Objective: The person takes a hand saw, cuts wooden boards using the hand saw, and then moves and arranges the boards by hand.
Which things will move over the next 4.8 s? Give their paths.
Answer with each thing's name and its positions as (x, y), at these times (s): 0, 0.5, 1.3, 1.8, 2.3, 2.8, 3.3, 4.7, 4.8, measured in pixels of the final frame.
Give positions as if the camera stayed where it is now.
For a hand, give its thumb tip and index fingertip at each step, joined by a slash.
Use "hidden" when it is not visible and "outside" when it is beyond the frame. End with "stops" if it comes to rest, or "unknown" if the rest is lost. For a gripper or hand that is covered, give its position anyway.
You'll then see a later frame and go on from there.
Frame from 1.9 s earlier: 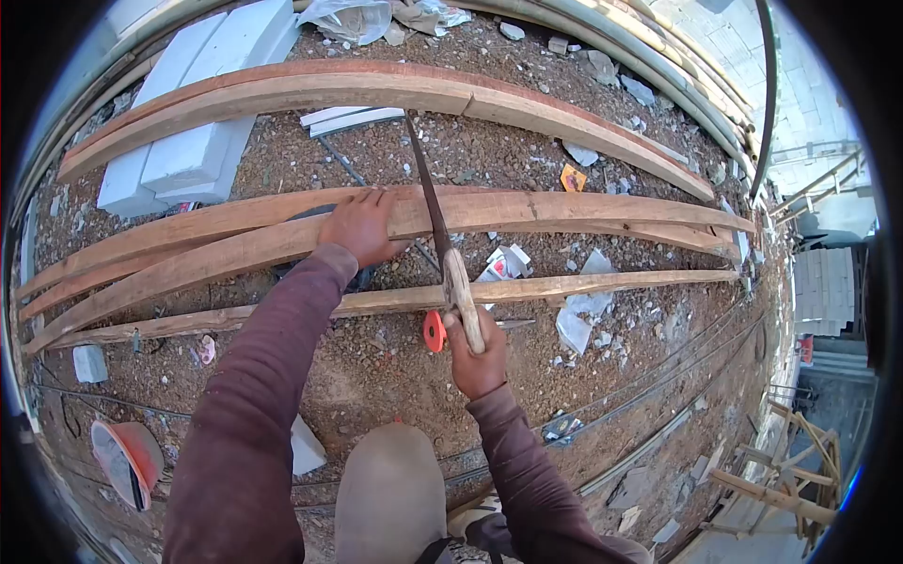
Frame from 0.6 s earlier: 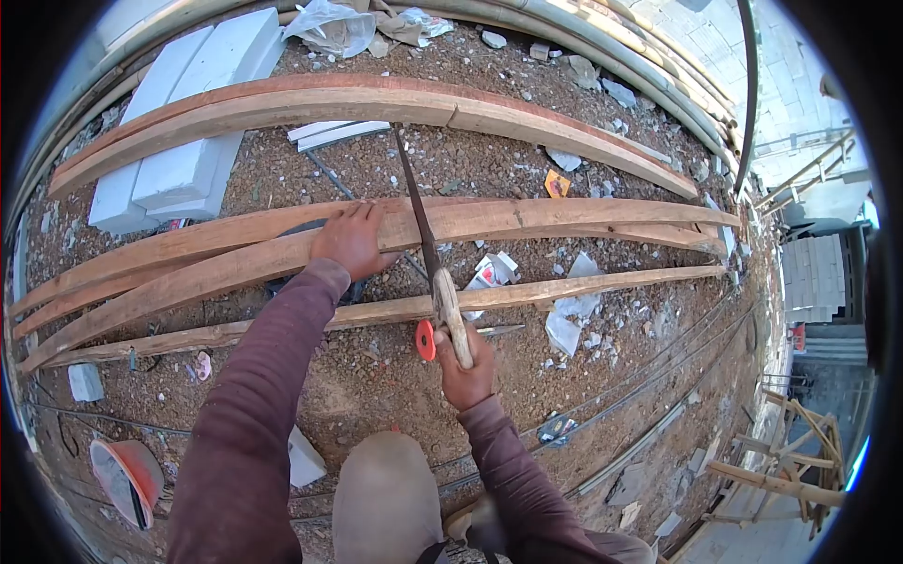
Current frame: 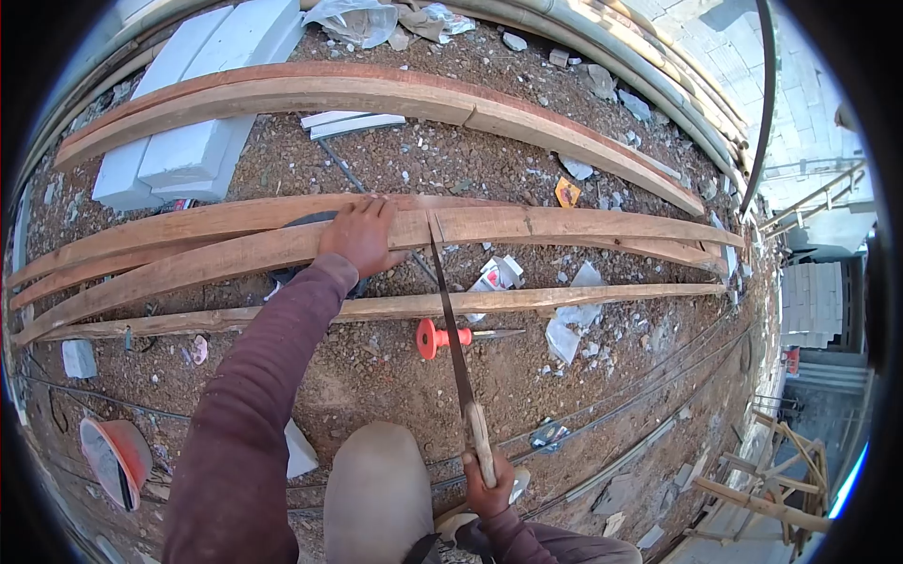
hand saw with wooden handle: (461, 369) (454, 346) (461, 363) (454, 332) (444, 271) (443, 253) (445, 278) (457, 343) (461, 366)
right hand: (462, 438)/(466, 433) (456, 428)/(460, 422) (466, 432)/(468, 429) (459, 409)/(460, 407) (452, 354)/(452, 356) (446, 330)/(447, 331) (448, 353)/(450, 351) (463, 427)/(463, 423) (467, 438)/(466, 433)

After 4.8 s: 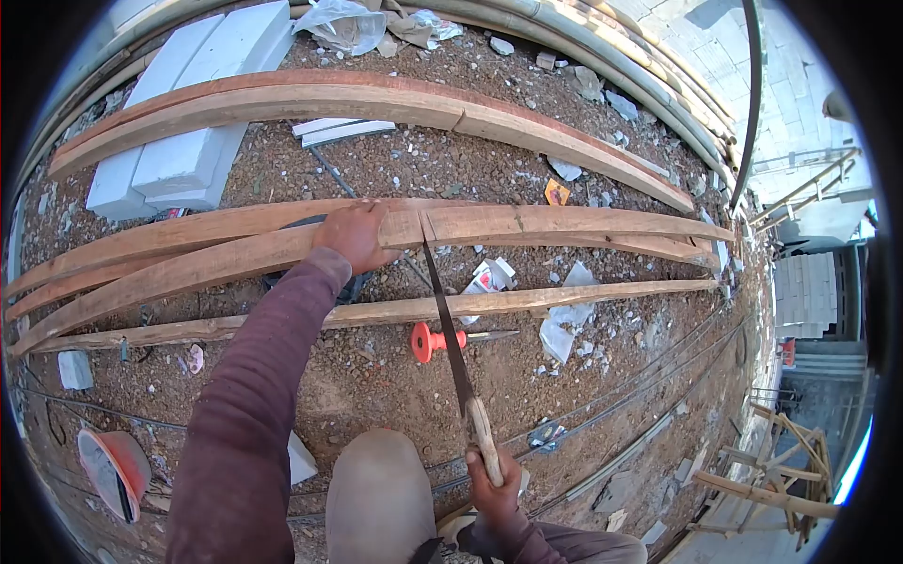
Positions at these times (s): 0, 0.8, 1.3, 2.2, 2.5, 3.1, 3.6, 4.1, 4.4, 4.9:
hand saw with wooden handle: (457, 367) (455, 374) (460, 394) (459, 398) (444, 337) (445, 325) (434, 259) (435, 260) (461, 359) (443, 309)
long wooden board: (289, 247) (366, 226) (382, 227) (370, 226) (293, 246) (293, 245) (293, 241) (290, 240) (368, 221) (392, 220)
left hand: (398, 258)/(380, 204) (381, 250)/(377, 203) (379, 247)/(379, 201) (384, 250)/(380, 202) (398, 256)/(379, 207) (399, 258)/(382, 204) (403, 255)/(386, 204) (399, 250)/(384, 200) (389, 250)/(383, 205) (378, 246)/(374, 205)
right hand: (465, 439)/(465, 434) (455, 428)/(455, 427) (462, 437)/(459, 430) (466, 452)/(462, 445) (448, 408)/(450, 411) (455, 401)/(457, 404) (439, 342)/(441, 343) (439, 342)/(439, 343) (463, 414)/(463, 415) (441, 364)/(444, 365)

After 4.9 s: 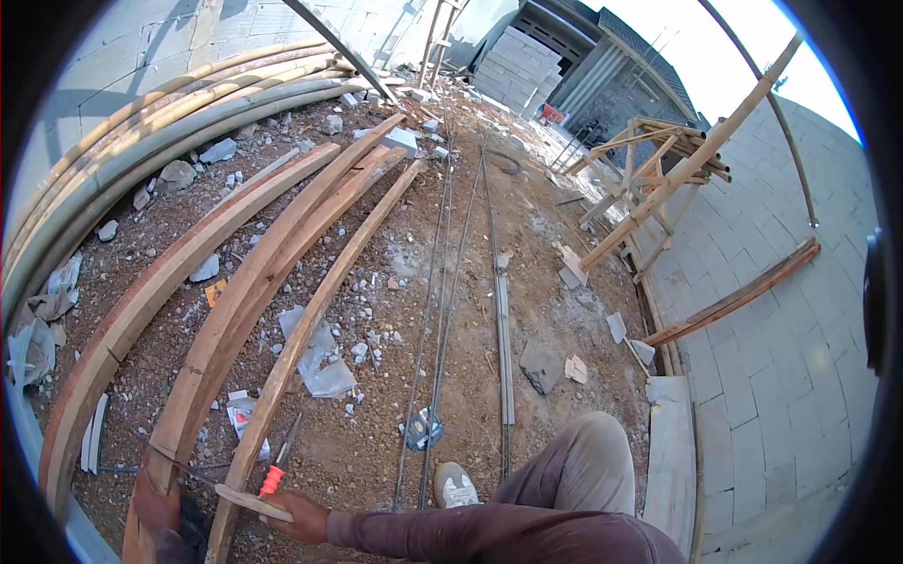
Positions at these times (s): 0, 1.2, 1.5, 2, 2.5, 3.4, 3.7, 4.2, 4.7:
hand saw with wooden handle: (222, 489) (266, 502) (236, 492) (255, 500) (171, 479) (179, 476) (249, 506) (210, 485) (192, 479)
long wooden board: (159, 465) (160, 536) stops
right hand: (264, 517)/(269, 512) (326, 534)/(328, 531) (299, 529)/(302, 528) (317, 534)/(321, 533) (219, 512)/(207, 479) (226, 504)/(208, 474) (313, 539)/(291, 510) (264, 518)/(251, 490) (246, 504)/(231, 474)

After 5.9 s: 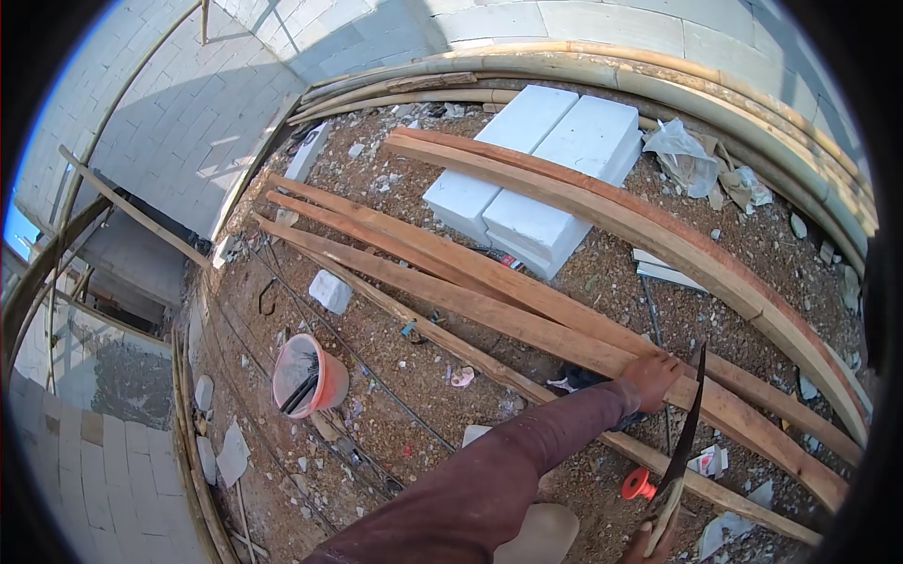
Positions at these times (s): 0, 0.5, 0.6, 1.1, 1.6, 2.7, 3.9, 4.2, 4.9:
hand saw with wooden handle: (681, 451) (683, 519) (682, 533) outside outside outside outside outside outside
long wooden board: (529, 329) (493, 350) (482, 356) (389, 406) (389, 406) (443, 368) (560, 392) (601, 390) (728, 430)

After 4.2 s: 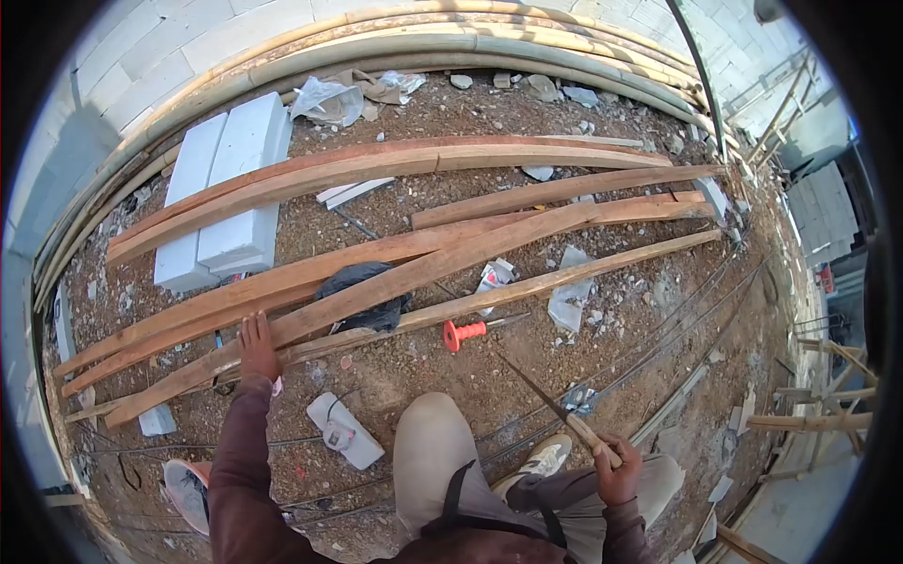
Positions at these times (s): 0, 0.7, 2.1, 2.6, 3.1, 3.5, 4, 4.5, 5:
hand saw with wooden handle: (560, 412) (597, 416) (563, 330) (468, 298) (452, 311) (447, 293) (446, 300) (446, 304) (440, 287)
long wooden board: (353, 300) (448, 238) (418, 241) (412, 247) (412, 243) (413, 241) (342, 256) (410, 238) (414, 240)
left hand: (285, 355)/(263, 312) (379, 295)/(374, 254) (421, 232)/(402, 227) stops
right hand: (596, 449)/(601, 437) (628, 465)/(633, 454) (589, 396)/(598, 379) (484, 354)/(496, 331) (459, 367)/(473, 338) (453, 337)/(465, 310) (458, 357)/(468, 334) (454, 352)/(467, 325) (448, 342)/(459, 315)

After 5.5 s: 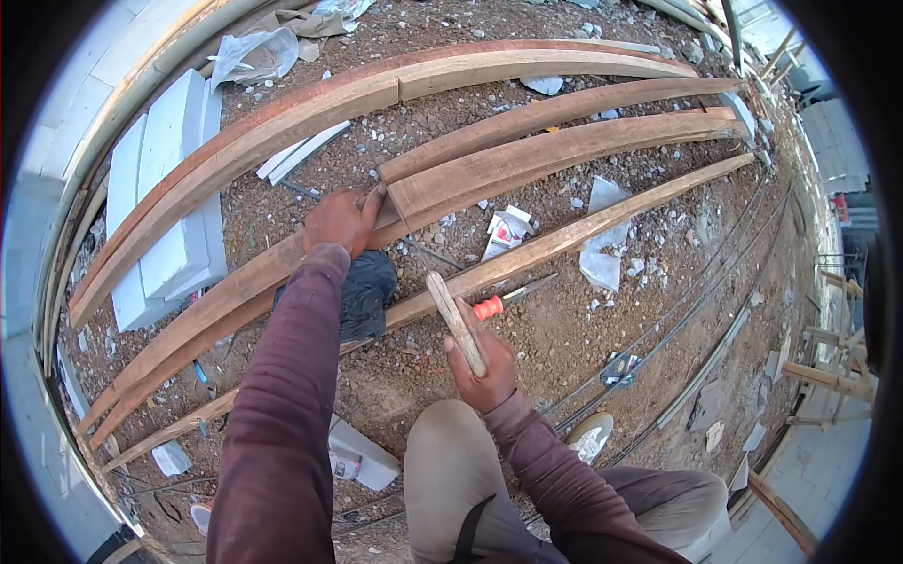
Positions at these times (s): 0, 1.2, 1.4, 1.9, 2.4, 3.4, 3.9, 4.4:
hand saw with wooden handle: (432, 279) (425, 274) (463, 335) (468, 354) (440, 294) (438, 298) (469, 351) (455, 323)
right hand: (451, 356)/(464, 312) (446, 347)/(458, 305) (482, 406)/(496, 367) (486, 412)/(496, 374) (469, 380)/(480, 342) (461, 372)/(474, 331) (484, 413)/(496, 375) (475, 388)/(486, 352)

